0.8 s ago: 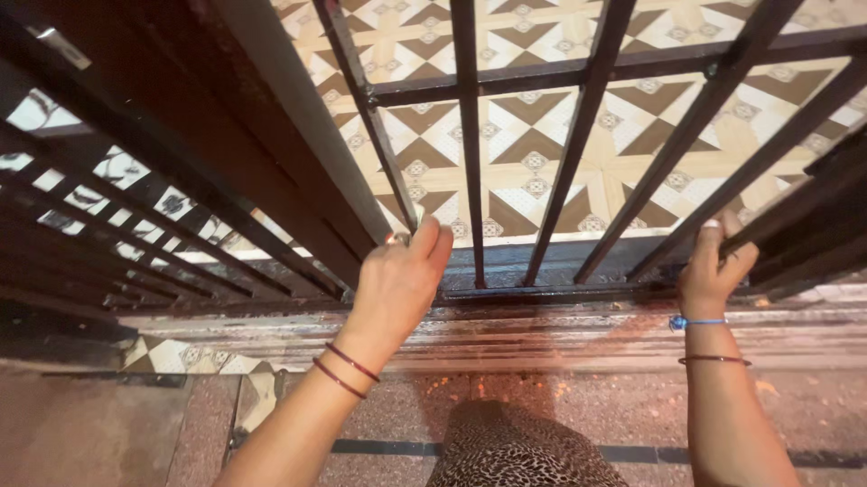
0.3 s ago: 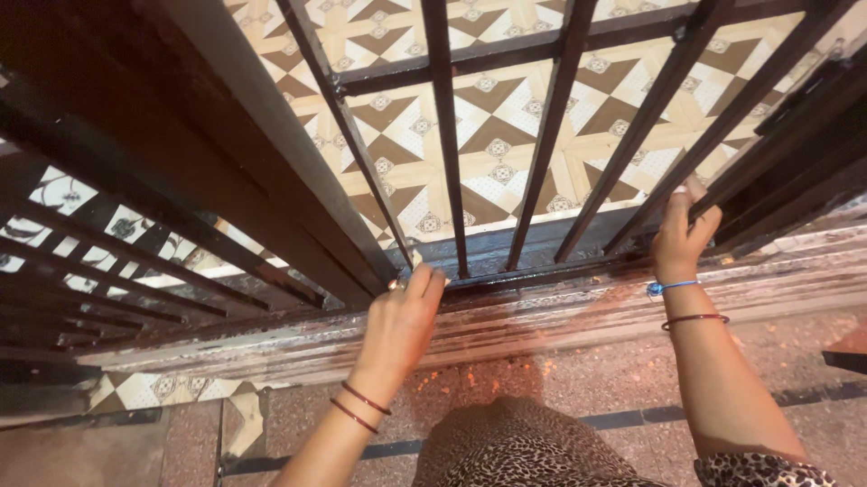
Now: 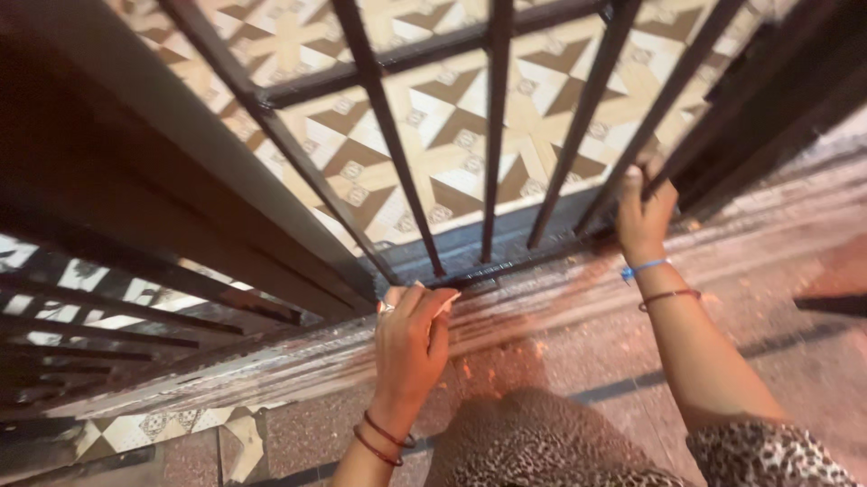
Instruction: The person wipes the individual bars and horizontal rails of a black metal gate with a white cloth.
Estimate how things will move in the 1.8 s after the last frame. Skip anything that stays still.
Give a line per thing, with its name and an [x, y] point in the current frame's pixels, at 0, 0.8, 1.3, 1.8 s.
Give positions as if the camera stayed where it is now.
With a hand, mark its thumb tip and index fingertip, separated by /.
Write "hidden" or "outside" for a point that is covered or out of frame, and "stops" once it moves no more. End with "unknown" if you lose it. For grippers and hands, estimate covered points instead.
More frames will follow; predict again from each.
small white cloth: [436, 300] [524, 291] [536, 230] [559, 241]
left hand: [443, 311]/[451, 295] [525, 313]/[495, 267] [465, 314]/[426, 276] [468, 316]/[443, 274]
right hand: [631, 171]/[629, 161] [544, 301]/[530, 277] [547, 255]/[531, 225] [567, 257]/[553, 238]

